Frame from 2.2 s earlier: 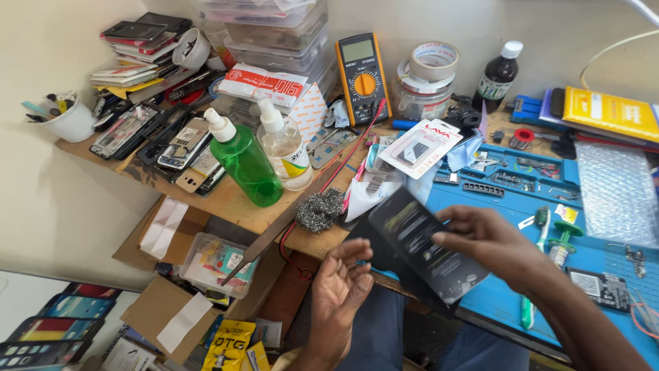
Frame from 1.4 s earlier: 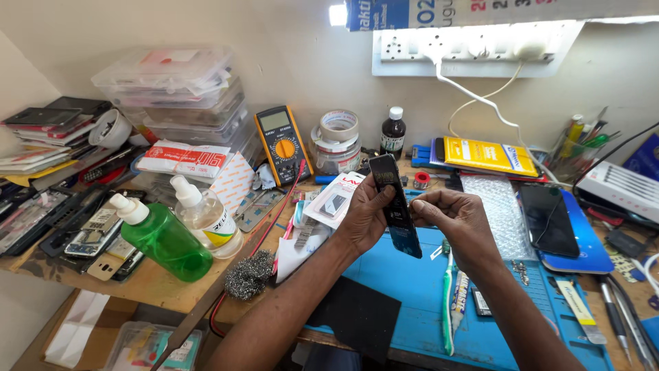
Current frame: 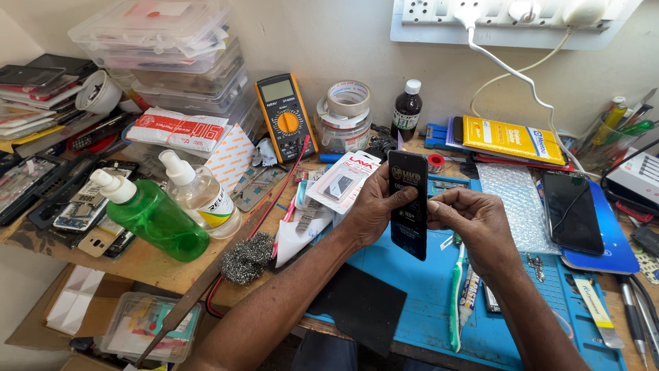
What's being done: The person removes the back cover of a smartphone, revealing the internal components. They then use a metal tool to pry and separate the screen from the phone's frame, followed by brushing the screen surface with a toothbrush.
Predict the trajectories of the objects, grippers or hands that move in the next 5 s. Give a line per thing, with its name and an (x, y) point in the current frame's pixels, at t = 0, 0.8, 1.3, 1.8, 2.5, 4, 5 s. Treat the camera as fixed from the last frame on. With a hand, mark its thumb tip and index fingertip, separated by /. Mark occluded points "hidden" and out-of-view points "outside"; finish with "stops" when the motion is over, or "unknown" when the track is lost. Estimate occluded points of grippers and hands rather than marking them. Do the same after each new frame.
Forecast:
black smartphone with open back: (409, 204) (422, 178) (422, 183) (407, 207) (402, 213) (390, 191) (397, 176)
left hand: (412, 193)/(414, 169) (408, 181)/(415, 166) (416, 184)/(419, 167) (413, 186)/(414, 181) (403, 194)/(405, 187) (384, 162)/(392, 158) (363, 150)/(421, 157)
right hand: (433, 207)/(429, 206) (443, 199)/(437, 187) (437, 210)/(436, 190) (447, 204)/(439, 198) (424, 214)/(419, 209) (415, 201)/(405, 193) (415, 232)/(411, 200)

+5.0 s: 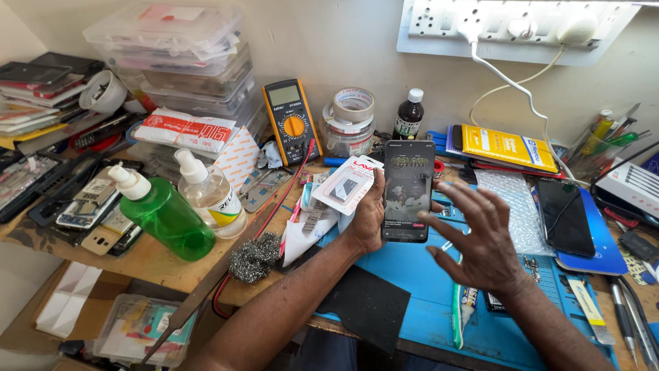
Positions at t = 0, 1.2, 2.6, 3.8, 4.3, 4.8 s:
black smartphone with open back: (407, 192) (410, 179) (414, 180) (410, 176) (411, 173) (408, 170)
left hand: (374, 166)/(430, 174) (377, 156)/(428, 165) (383, 154)/(432, 161) (375, 151)/(429, 152) (372, 151)/(432, 162) (370, 149)/(428, 146)
right hand: (426, 248)/(423, 216) (427, 239)/(415, 218) (438, 218)/(429, 202) (420, 234)/(453, 163) (424, 232)/(453, 166) (426, 233)/(433, 204)

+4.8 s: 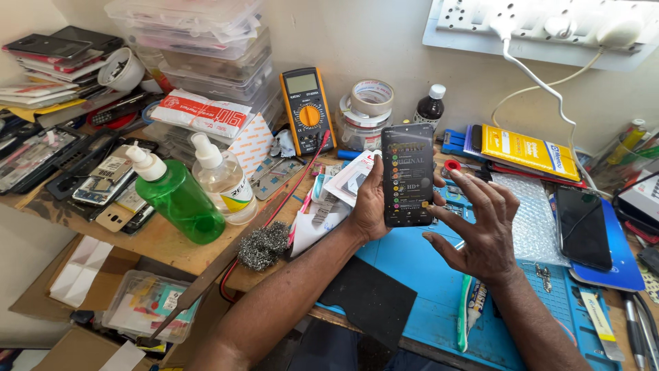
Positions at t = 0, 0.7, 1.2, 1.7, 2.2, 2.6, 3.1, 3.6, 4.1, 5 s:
left hand: (372, 152)/(429, 153) (380, 155)/(438, 176) (381, 155)/(430, 165) (387, 159)/(433, 166) (386, 157)/(438, 162) (389, 158)/(429, 163) (388, 156)/(430, 164) (384, 156)/(436, 163) (384, 157)/(423, 161) (375, 147)/(429, 149)
right hand: (420, 237)/(429, 211) (431, 226)/(444, 192) (407, 238)/(416, 197) (404, 236)/(417, 191) (416, 233)/(430, 192) (404, 241)/(416, 199) (410, 243)/(422, 199) (415, 239)/(428, 204) (398, 256)/(406, 216) (420, 243)/(435, 213)

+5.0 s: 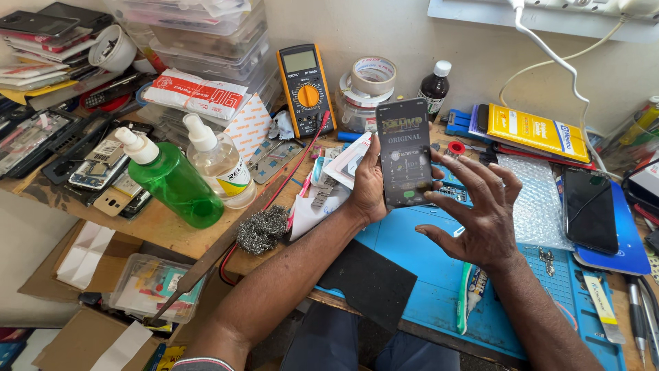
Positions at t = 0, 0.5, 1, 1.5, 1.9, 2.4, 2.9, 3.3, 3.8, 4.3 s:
black smartphone with open back: (406, 154) (400, 149) (402, 150) (403, 150) (410, 156) (417, 164) (411, 170) (419, 181) (416, 178) (418, 189)
left hand: (368, 132)/(424, 133) (363, 129)/(420, 120) (367, 128)/(421, 126) (368, 128)/(423, 130) (376, 131)/(431, 136) (410, 139)/(423, 135) (393, 133)/(414, 134) (382, 135)/(428, 140) (411, 142)/(423, 141) (425, 162)/(422, 156)
right hand: (413, 229)/(428, 199) (407, 235)/(417, 203) (406, 234)/(415, 203) (396, 238)/(401, 203) (440, 182)/(435, 169) (437, 187)/(431, 178) (430, 193)/(430, 179) (424, 194)/(437, 183) (449, 187)/(433, 180) (445, 191)/(439, 189)

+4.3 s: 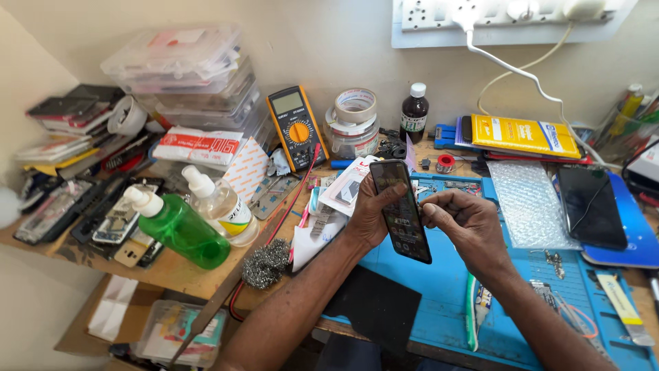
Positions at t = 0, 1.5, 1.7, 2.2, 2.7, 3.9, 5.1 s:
black smartphone with open back: (402, 211) (402, 205) (394, 194) (414, 180) (414, 197) (431, 204) (436, 203)
left hand: (402, 186)/(400, 179) (406, 184)/(402, 172) (394, 169)/(390, 163) (391, 168)/(373, 146) (386, 173)/(438, 176) (413, 181)/(450, 187) (420, 181)/(454, 197)
right hand: (428, 209)/(424, 208) (425, 206)/(419, 204) (421, 205)/(414, 196) (428, 199)/(425, 190) (453, 185)/(457, 162) (454, 192)/(448, 168) (456, 192)/(447, 168)

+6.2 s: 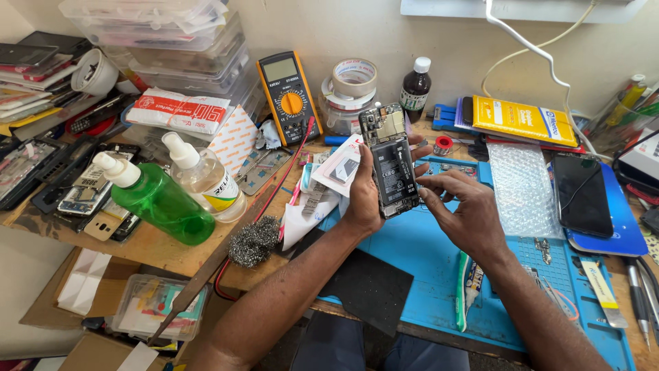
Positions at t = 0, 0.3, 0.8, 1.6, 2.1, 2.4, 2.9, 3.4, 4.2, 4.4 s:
phone flex ribbon cable: (406, 169) (407, 173) (424, 193) (519, 175) (517, 182) stops
left hand: (359, 143)/(414, 136) (361, 144)/(416, 137) (351, 139)/(408, 133) (347, 140)/(394, 127) (350, 144)/(394, 131) (349, 144)/(391, 132) (351, 145)/(387, 132) (349, 146)/(385, 132) (354, 146)/(391, 128) (359, 148)/(398, 134)
right hand: (423, 194)/(421, 181) (419, 198)/(422, 189) (437, 190)/(438, 188) (457, 185)/(455, 173) (419, 200)/(417, 192) (417, 201)/(416, 193) (415, 200)/(411, 191) (410, 200)/(410, 191) (390, 209)/(415, 156) (394, 207)/(419, 158)

